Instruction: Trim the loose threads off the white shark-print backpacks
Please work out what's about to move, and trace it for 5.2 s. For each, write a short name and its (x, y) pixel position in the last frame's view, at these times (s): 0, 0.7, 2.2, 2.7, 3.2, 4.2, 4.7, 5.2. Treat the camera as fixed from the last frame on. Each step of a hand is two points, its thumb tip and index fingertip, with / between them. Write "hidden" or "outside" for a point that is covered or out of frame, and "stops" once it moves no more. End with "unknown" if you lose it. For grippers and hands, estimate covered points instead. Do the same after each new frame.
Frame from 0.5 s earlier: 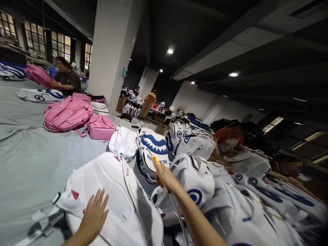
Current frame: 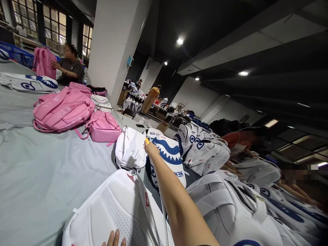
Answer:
orange air blow gun: (147, 143) (169, 197) hidden hidden hidden outside outside outside
right hand: (146, 141)/(148, 146) (170, 198)/(168, 198) unknown

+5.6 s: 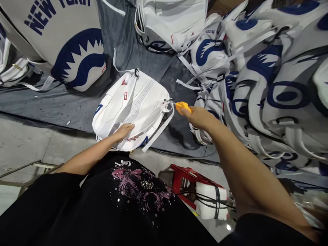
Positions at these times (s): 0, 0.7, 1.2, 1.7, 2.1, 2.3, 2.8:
orange air blow gun: (182, 107) (185, 123) (154, 154) (155, 147) (155, 169) (163, 164) (155, 141)
white shark-print backpack: (132, 113) (139, 107) (140, 107) (142, 102) (141, 103) (142, 103) (147, 103)
left hand: (134, 126)/(136, 131) (151, 132)/(151, 121) (117, 113)/(124, 120) (118, 110)/(125, 114) (115, 106)/(125, 112) (114, 106)/(125, 111) (118, 108)/(128, 113)
right hand: (177, 110)/(181, 117) (180, 128)/(184, 130) (152, 157)/(154, 157) (153, 150)/(155, 151) (158, 172)/(158, 179) (161, 165)/(161, 170) (151, 144)/(155, 144)

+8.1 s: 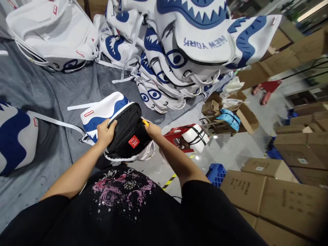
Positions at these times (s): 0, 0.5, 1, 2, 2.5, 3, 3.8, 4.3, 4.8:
orange air blow gun: (146, 123) (135, 127) (144, 131) (136, 135) (139, 129) (143, 121) (146, 124) (175, 130) (149, 138)
white shark-print backpack: (117, 126) (111, 122) (113, 122) (113, 122) (114, 124) (114, 124) (118, 129) (122, 109) (120, 96)
left hand: (116, 122)/(113, 128) (121, 123)/(118, 128) (107, 115)/(106, 119) (119, 127)/(119, 123) (138, 147)/(138, 142) (136, 151)/(134, 150) (130, 162)/(129, 157) (116, 127)/(115, 123) (59, 132)/(35, 128)
right hand: (143, 126)/(147, 127) (130, 128)/(133, 128) (143, 135)/(148, 137) (134, 138)/(135, 137) unknown

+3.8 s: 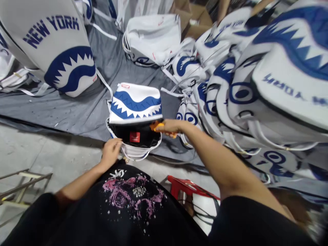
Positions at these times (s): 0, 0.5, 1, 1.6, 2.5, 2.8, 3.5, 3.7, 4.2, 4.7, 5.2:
orange air blow gun: (159, 127) (184, 160) (152, 141) (119, 102) hidden hidden (115, 107) (116, 114) (114, 104) (96, 87) (98, 80)
white shark-print backpack: (135, 118) (152, 109) (159, 96) stops
white shark-print backpack: (56, 48) (56, 48) (56, 48) (48, 41) (95, 112) (99, 110) (106, 108) (108, 107) (102, 103) (106, 105) (104, 102)
left hand: (121, 144)/(123, 142) (135, 113)/(137, 110) (99, 81)/(92, 69) (17, 13)/(19, 7) (80, 138)/(86, 134) unknown
right hand: (156, 131)/(164, 134) (180, 159)/(176, 163) (146, 140)/(143, 145) (118, 99)/(117, 106) unknown

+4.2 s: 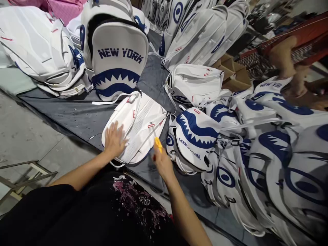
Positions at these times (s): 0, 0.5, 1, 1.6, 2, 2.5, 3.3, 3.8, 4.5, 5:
orange air blow gun: (158, 144) (147, 125) (154, 122) (167, 156) (170, 161) (149, 175) (140, 168) (143, 173) (128, 179) (136, 179)
white shark-print backpack: (136, 128) (137, 131) (135, 128) (134, 125) (135, 126) (139, 123) (141, 123) (140, 123) (143, 126) (140, 129)
left hand: (126, 138)/(122, 125) (115, 132)/(115, 129) (119, 135)/(116, 127) (127, 138)/(128, 135) (137, 146)/(140, 139) (108, 131)/(110, 134) (113, 123)/(121, 130) (113, 119)/(123, 129) (119, 122)/(128, 131) (121, 160)/(131, 151)
right hand: (158, 148)/(156, 150) (146, 123)/(149, 132) (151, 122)/(155, 130) (168, 154)/(173, 164) (169, 164)/(169, 164) (148, 180)/(151, 180) (139, 172)/(142, 173) (140, 176)/(142, 179) (125, 180)/(125, 183) unknown

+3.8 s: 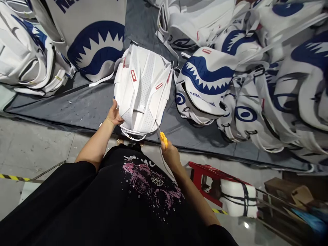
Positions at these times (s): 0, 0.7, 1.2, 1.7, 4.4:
orange air blow gun: (163, 139) (151, 149) (160, 146) (170, 142) hidden
white shark-print backpack: (142, 92) (146, 94) (143, 98) (181, 80) (136, 89)
left hand: (114, 99)/(128, 105) (121, 100)/(135, 106) (139, 136)/(146, 123) (168, 86)/(159, 70) (142, 77)/(136, 89)
right hand: (163, 143)/(165, 144) (149, 151)/(149, 153) unknown

